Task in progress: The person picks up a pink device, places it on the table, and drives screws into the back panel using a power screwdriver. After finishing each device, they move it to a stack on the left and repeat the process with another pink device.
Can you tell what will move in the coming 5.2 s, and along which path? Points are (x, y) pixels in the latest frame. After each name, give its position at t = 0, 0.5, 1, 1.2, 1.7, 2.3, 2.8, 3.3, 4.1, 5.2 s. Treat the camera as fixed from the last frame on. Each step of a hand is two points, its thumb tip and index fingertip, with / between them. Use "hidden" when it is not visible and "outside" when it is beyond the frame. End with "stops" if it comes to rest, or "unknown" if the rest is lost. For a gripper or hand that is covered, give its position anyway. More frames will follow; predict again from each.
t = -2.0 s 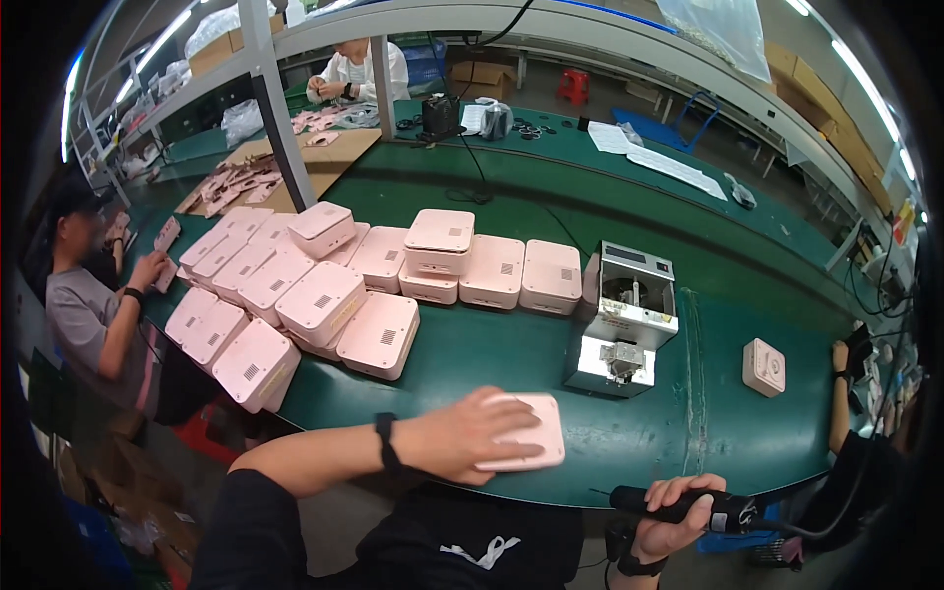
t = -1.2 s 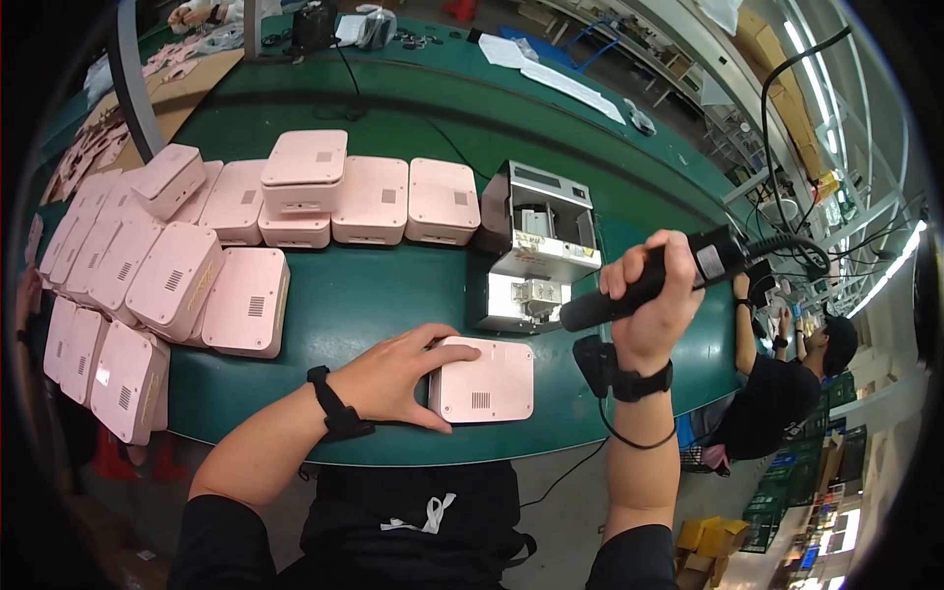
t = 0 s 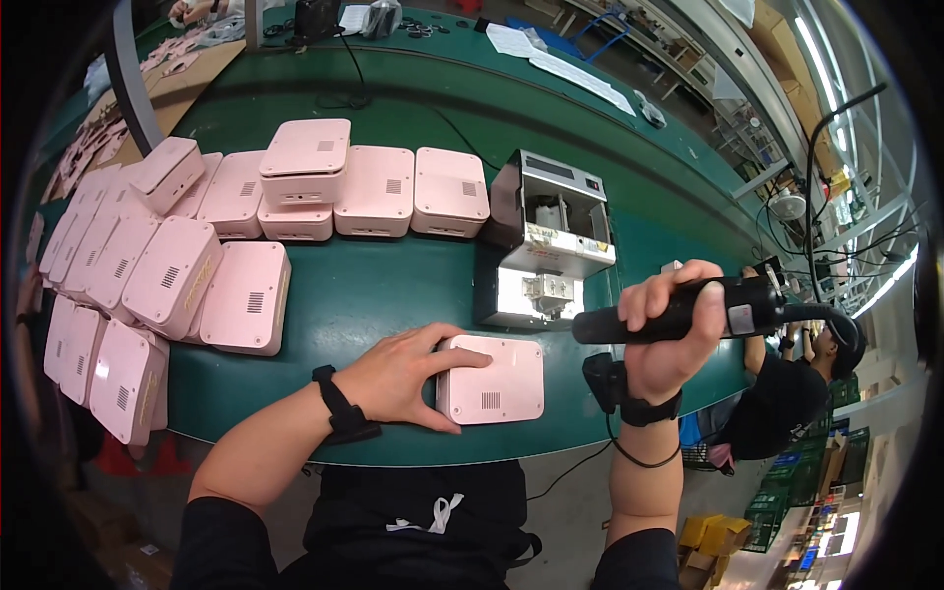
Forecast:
black power screwdriver: (681, 313) (658, 309) (633, 305) (634, 311) (674, 279) (598, 317) (591, 336) (656, 323) (686, 360) (675, 294)
left hand: (456, 426)/(487, 361) (455, 425)/(485, 359) (456, 426)/(485, 362) (457, 426)/(487, 362) (458, 429)/(494, 368) (459, 428)/(499, 373) (460, 429)/(499, 374) (456, 421)/(496, 366) (445, 407)/(487, 352) (448, 409)/(489, 355)

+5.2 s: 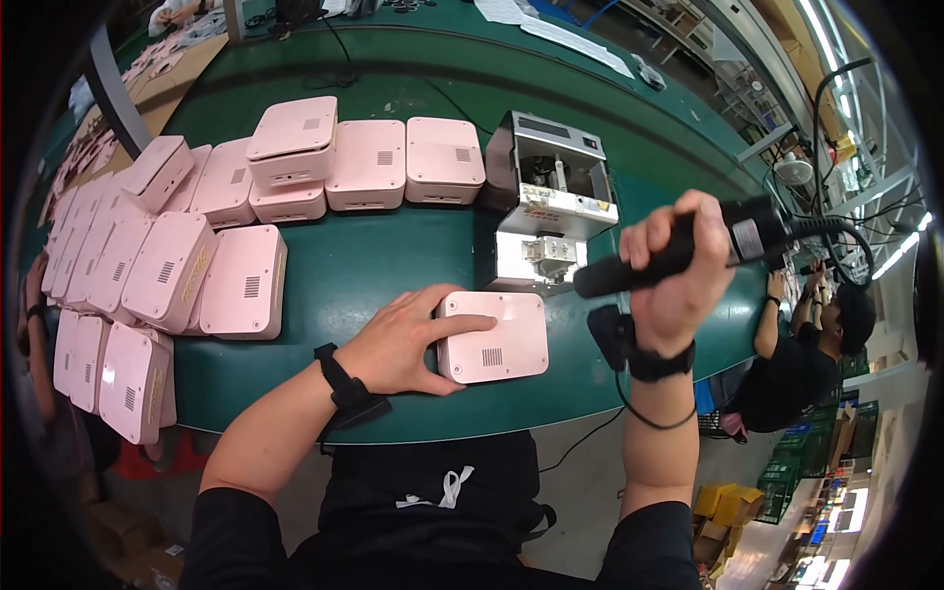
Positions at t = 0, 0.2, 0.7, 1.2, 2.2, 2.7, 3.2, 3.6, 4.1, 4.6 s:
black power screwdriver: (681, 251) (680, 339) (664, 371) (638, 378) (672, 256) (596, 386) (562, 384) (612, 480) (636, 485) (661, 457)
pink square device: (493, 336) (491, 333) (491, 334) (491, 334) (491, 335) (495, 330) (496, 328) (513, 352) (649, 325) (718, 252)
left hand: (453, 381)/(491, 322) (452, 380)/(491, 321) (452, 382)/(492, 323) (452, 381)/(491, 322) (455, 381)/(493, 322) (461, 376)/(497, 317) (462, 378)/(497, 320) (475, 398)/(499, 330) (640, 299)/(634, 324) (494, 340)/(490, 275)
right hand: (721, 215)/(685, 208) (732, 304)/(682, 286) (719, 366)/(664, 327) (667, 384)/(630, 344) (721, 212)/(676, 210) (679, 401)/(607, 330) (622, 415)/(572, 337) (563, 502)/(581, 452) (603, 501)/(620, 461) (663, 473)/(647, 434)

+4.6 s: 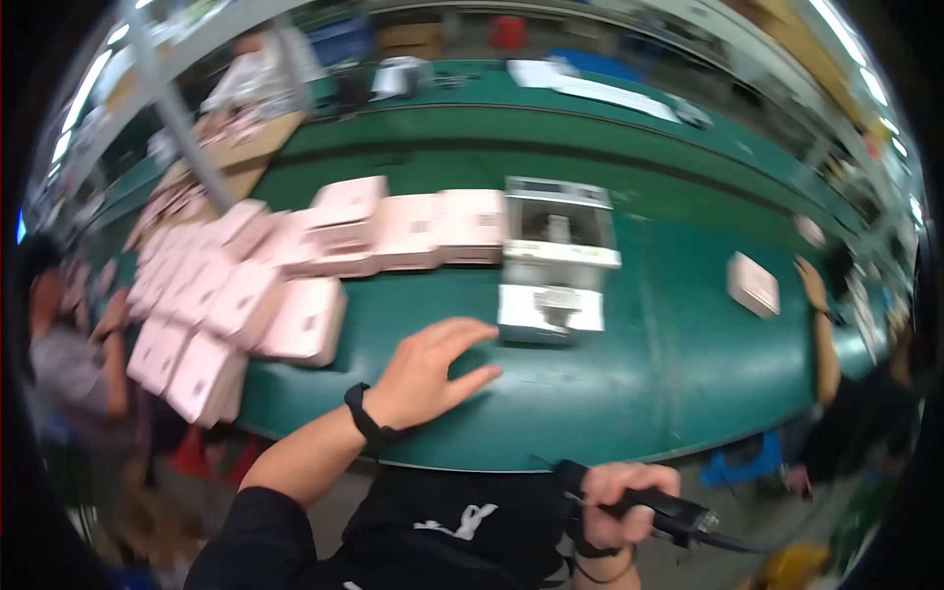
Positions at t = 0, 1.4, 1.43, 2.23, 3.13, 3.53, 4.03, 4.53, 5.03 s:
black power screwdriver: (646, 504) (633, 255) (623, 248) (604, 298) (632, 271) (605, 308) (562, 321) (561, 319) (562, 307)
pink square device: (302, 320) (494, 374) (490, 375) (483, 377) (530, 388) stops
left hand: (493, 382)/(492, 326) (457, 417)/(490, 355) (454, 417)/(487, 356) (448, 419)/(479, 363) (491, 427)/(530, 373) (501, 429)/(535, 372) stops
right hand: (640, 520)/(637, 480) (649, 195)/(634, 206) (643, 194)/(629, 205) (608, 257)/(600, 263) (646, 220)/(627, 230) (646, 260)/(610, 259) (579, 296)/(561, 285) (580, 290)/(561, 282) (588, 264)/(563, 269)

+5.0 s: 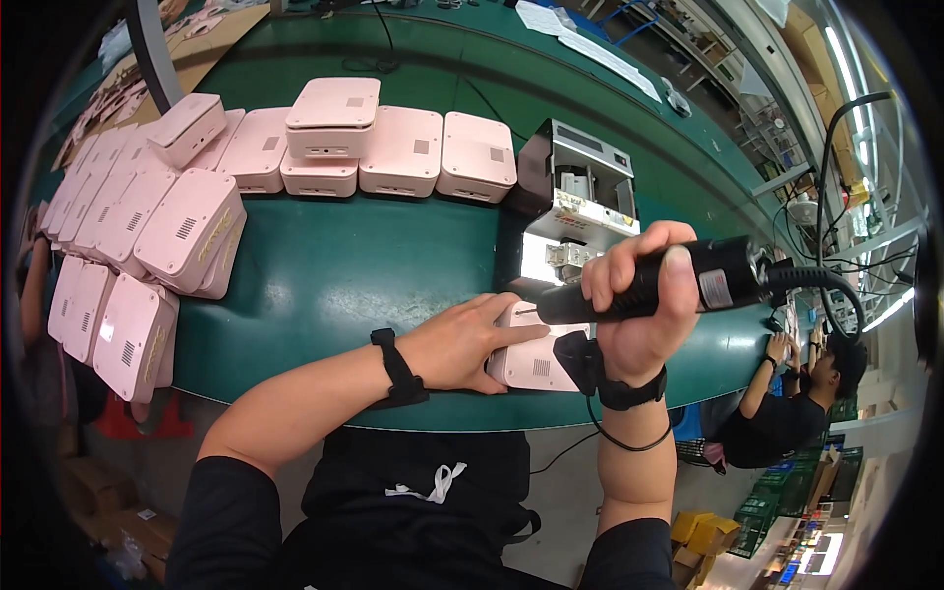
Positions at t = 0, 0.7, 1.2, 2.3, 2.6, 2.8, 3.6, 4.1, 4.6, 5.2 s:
black power screwdriver: (655, 286) (691, 265) (673, 284) (709, 328) (710, 362) (691, 359) (698, 255) (686, 374) (662, 371) (687, 307)
pink square device: (540, 348) (519, 344) (522, 341) (523, 330) (527, 332) (527, 333) (521, 332) stops
left hand: (500, 387)/(545, 335) (479, 385)/(520, 326) (479, 385)/(519, 326) (474, 377)/(514, 314) stops
right hand: (699, 255)/(657, 247) (728, 221)/(697, 220) (712, 252)/(676, 246) (762, 297)/(721, 285) (763, 342)/(724, 324) (733, 342)/(698, 327) (745, 225)/(705, 213) (746, 361)/(698, 333) (717, 367)/(671, 333) (749, 278)/(703, 262)

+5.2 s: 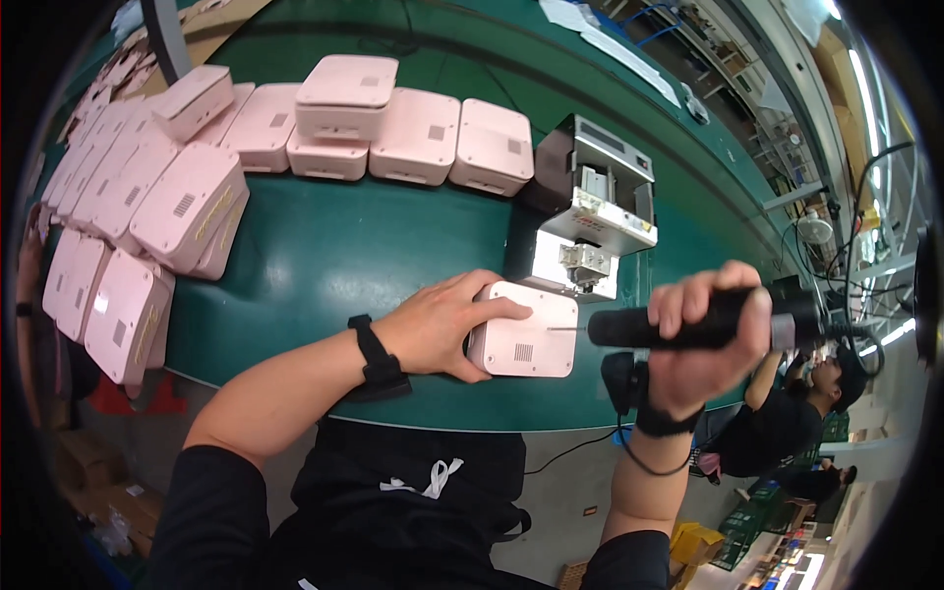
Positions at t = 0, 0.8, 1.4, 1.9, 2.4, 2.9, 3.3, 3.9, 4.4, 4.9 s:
black power screwdriver: (708, 322) (656, 394) (619, 404) (690, 490) (639, 510) (634, 502) (656, 483) (641, 475) (698, 433) (725, 256)
pink square device: (527, 330) (519, 326) (517, 326) (538, 340) (634, 373) (730, 314) stops
pink square device: (493, 146) (493, 146) (493, 146) (493, 146) (493, 146) (493, 146) (493, 146) (486, 217) (465, 337) (514, 350)
left hand: (480, 370)/(527, 310) (487, 368)/(530, 311) (490, 366)/(532, 312) (494, 375)/(519, 310) (580, 318)/(573, 356) (652, 351)/(638, 348) (508, 216)/(523, 165) (461, 261)/(502, 223) (433, 401)/(471, 358) (478, 396)/(516, 329)
right hand: (772, 298)/(728, 276) (753, 413)/(689, 349) (688, 443)/(645, 369) (732, 550)/(717, 477) (607, 540)/(628, 488) (611, 518)/(630, 475) (646, 499)/(640, 457) (647, 500)/(640, 450) (739, 444)/(713, 405) (760, 224)/(727, 217)

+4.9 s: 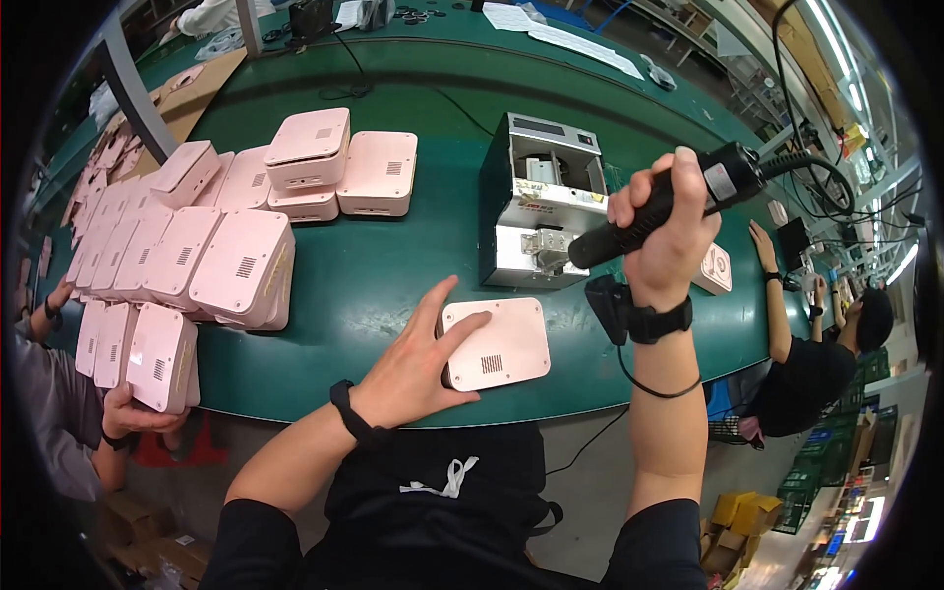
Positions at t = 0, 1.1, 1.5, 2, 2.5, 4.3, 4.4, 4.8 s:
black power screwdriver: (667, 205) (643, 277) (672, 225) (664, 234) (662, 245) hidden hidden (613, 216)
pink square device: (494, 342) (495, 343) (491, 333) (517, 331) (519, 330) hidden hidden (498, 325)
left hand: (472, 392)/(492, 323) (481, 384)/(499, 313) (474, 383)/(497, 308) (489, 377)/(519, 308) (491, 378)/(520, 308) (519, 362)/(537, 293) (516, 368)/(538, 301) (462, 370)/(487, 297)
right hand: (692, 162)/(661, 167) (669, 251)/(642, 243) (705, 184)/(674, 184) (684, 187)/(656, 193) (693, 207)/(653, 206) unknown

